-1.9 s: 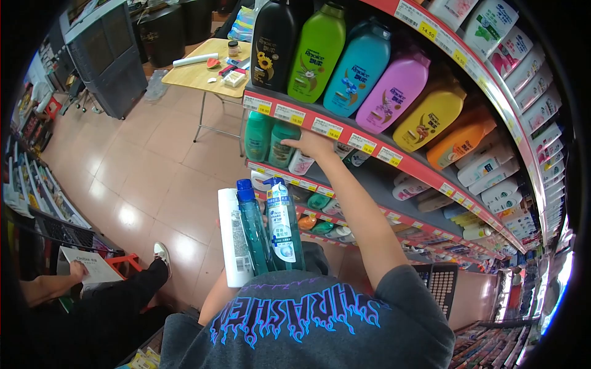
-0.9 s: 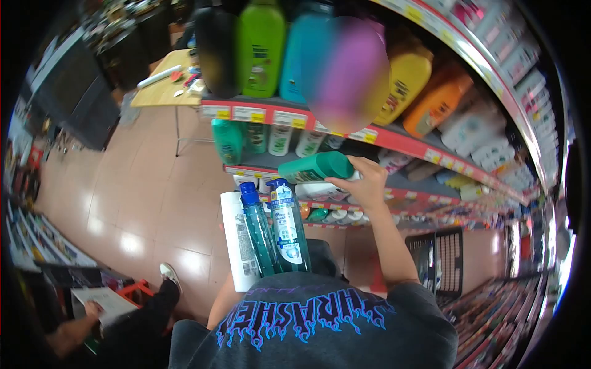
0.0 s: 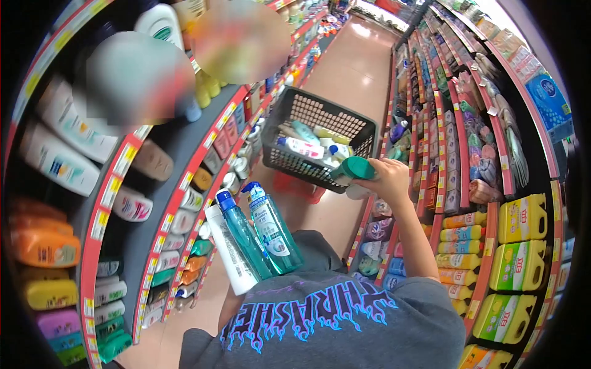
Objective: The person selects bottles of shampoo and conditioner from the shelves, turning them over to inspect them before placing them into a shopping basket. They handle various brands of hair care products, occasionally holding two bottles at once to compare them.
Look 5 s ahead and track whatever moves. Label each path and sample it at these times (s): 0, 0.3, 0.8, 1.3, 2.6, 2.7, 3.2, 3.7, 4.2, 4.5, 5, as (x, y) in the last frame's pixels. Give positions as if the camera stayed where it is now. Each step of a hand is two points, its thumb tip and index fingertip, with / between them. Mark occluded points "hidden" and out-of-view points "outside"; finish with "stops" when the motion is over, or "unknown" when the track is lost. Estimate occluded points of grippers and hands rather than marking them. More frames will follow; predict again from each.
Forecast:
bunch of white and blue-capped teal bottles: (252, 238) (272, 184) (296, 129) (303, 135) (315, 135) stops
green shampoo bottle with dark label: (351, 171) (354, 144) (319, 130) (309, 126) (291, 135) stops
left hand: (213, 231)/(250, 218) (240, 157)/(275, 153) (271, 105)/(296, 107) (283, 119)/(297, 121) (238, 251)/(238, 253) (241, 288)/(243, 289) (303, 336)/(306, 333) outside/(170, 368) (104, 354)/(98, 354) stops
right hand: (357, 180)/(371, 163) (359, 145)/(369, 135) (319, 125)/(328, 120) (308, 115)/(312, 112) (285, 154)/(291, 133) (259, 176)/(260, 154) (216, 286)/(201, 281) (145, 325)/(131, 320) (145, 345)/(134, 338) (149, 353)/(139, 347) (150, 359)/(140, 353)

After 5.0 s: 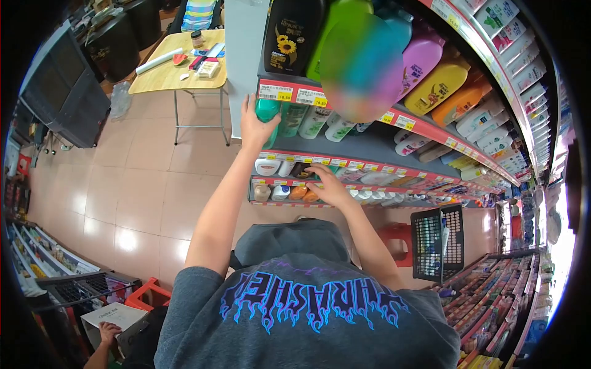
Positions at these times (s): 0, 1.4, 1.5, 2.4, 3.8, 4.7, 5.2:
teal Rejoice bottle: (268, 120) (275, 171) (278, 183) (395, 239) (456, 247) (439, 249) (439, 249)
green shampoo bottle with dark label: (293, 121) (297, 146) (305, 159) (424, 269) (464, 261) (443, 256) (440, 258)
left hand: (277, 116)/(253, 95) (286, 173)/(282, 158) (291, 187)/(287, 173) (410, 244)/(406, 234) (464, 238)/(458, 236) (450, 250)/(451, 246) (414, 245)/(412, 242)
right hand: (309, 186)/(307, 171) (311, 162)/(314, 145) (321, 174)/(326, 158) (433, 271)/(442, 268) (473, 255)/(474, 257) (445, 271)/(451, 262) (441, 271)/(440, 270)

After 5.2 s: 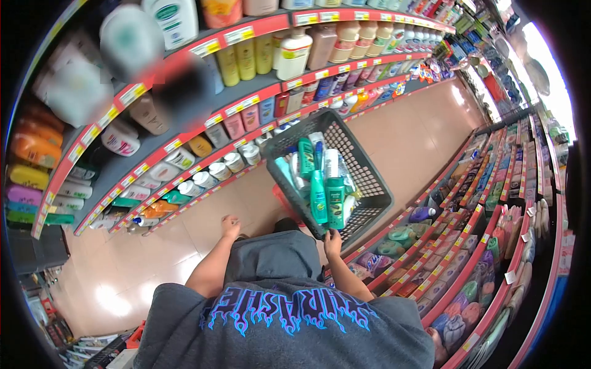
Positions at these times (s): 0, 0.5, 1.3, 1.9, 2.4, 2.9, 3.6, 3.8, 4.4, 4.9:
green shampoo bottle with dark label: (336, 202) (336, 202) (336, 202) (336, 202) (336, 202) (336, 202) (324, 205) (323, 207) (314, 188) (289, 176)
left hand: (239, 222)/(237, 219) (180, 285)/(180, 285) (173, 263)/(173, 261) (175, 276)/(175, 274) (180, 275)/(180, 273) (187, 267)/(188, 266) (216, 219)/(216, 214) (236, 216)/(237, 209) (307, 173)/(312, 186) (282, 160)/(298, 175)
right hand: (326, 232)/(330, 229) (309, 237)/(326, 230) (295, 245)/(318, 231) (310, 226)/(312, 228) (304, 235)/(305, 232) (298, 242)/(307, 228) (317, 217)/(331, 209) (316, 218)/(327, 215) (320, 187)/(316, 185) (294, 181)/(296, 181)

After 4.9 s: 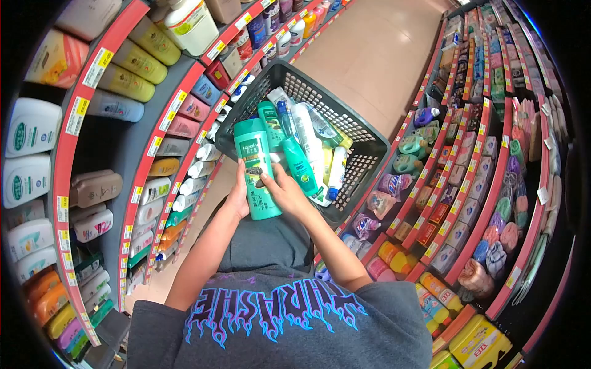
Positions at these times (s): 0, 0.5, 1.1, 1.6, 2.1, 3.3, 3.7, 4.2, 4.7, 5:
teal Rejoice bottle: (300, 166) (300, 166) (300, 166) (297, 164) (303, 160) (175, 335) (147, 334) (124, 331) (124, 328) (125, 333)
green shampoo bottle with dark label: (257, 169) (249, 164) (262, 171) (222, 178) (203, 221) (181, 367) outside (139, 368) (130, 363) (129, 363)
left hand: (238, 158)/(267, 159) (234, 156)/(262, 154) (256, 162)/(268, 161) (214, 165)/(242, 176) (181, 212)/(221, 213) (179, 353)/(183, 341) (172, 360)/(170, 348) (147, 360)/(141, 351) (135, 354)/(134, 346) (132, 355)/(132, 349)
right hand: (264, 176)/(268, 169) (265, 173)/(270, 157) (283, 187)/(258, 187) (292, 171)/(311, 158) (309, 169)/(300, 162) (172, 322)/(171, 335) (139, 323)/(149, 338) (116, 322)/(130, 335) (119, 329)/(122, 319) (120, 334)/(122, 322)

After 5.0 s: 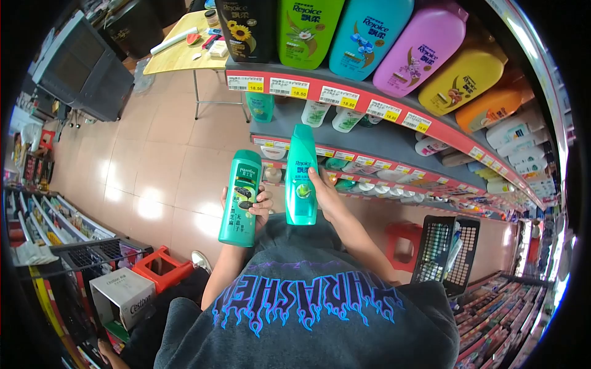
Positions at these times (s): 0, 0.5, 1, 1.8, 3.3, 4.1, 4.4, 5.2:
teal Rejoice bottle: (301, 175) (288, 162) (255, 121) (258, 112) stops
green shampoo bottle with dark label: (241, 198) (215, 205) (201, 206) (211, 207) (273, 172) (294, 150) (294, 169) (284, 175)
left hand: (226, 188)/(261, 191) (196, 192)/(224, 200) (176, 199)/(204, 202) (190, 197)/(215, 202) (244, 177)/(274, 192) (268, 208)/(266, 184) (272, 245)/(281, 193) (240, 189)/(261, 193)
right hand: (310, 168)/(312, 165) (273, 174)/(287, 153) (252, 136)/(261, 116) (255, 124)/(273, 93) (263, 165)/(271, 153) (290, 152)/(297, 129) (306, 144)/(261, 124) (282, 185)/(282, 161)

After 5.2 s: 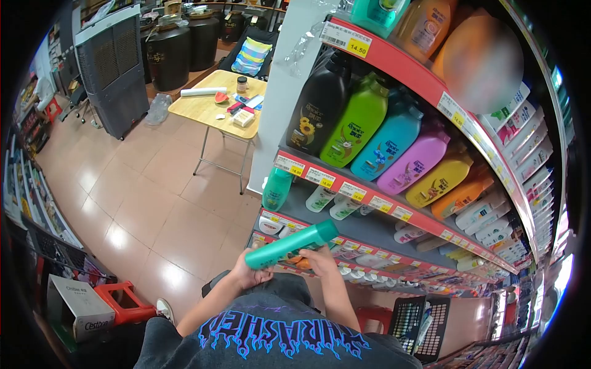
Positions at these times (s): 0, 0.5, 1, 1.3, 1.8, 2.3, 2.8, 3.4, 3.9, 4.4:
green shampoo bottle with dark label: (291, 245) (310, 199) (307, 190) (300, 193) (300, 192) (299, 193) (299, 193) hidden hidden hidden
left hand: (256, 248)/(273, 255) (235, 247)/(243, 247) (225, 248)/(232, 248) (231, 244)/(239, 246) (233, 245)/(242, 247) (249, 256)/(256, 258) (332, 266)/(333, 270) (414, 312)/(413, 317) (436, 315)/(433, 317) (418, 321)/(415, 311)
right hand: (300, 249)/(300, 232) (301, 205)/(314, 196) (298, 184)/(314, 171) (305, 182)/(315, 170) (310, 178)/(316, 166) (306, 210)/(310, 193) (349, 340)/(358, 335) (382, 362)/(386, 360) (417, 347)/(421, 346) (424, 345)/(425, 344)

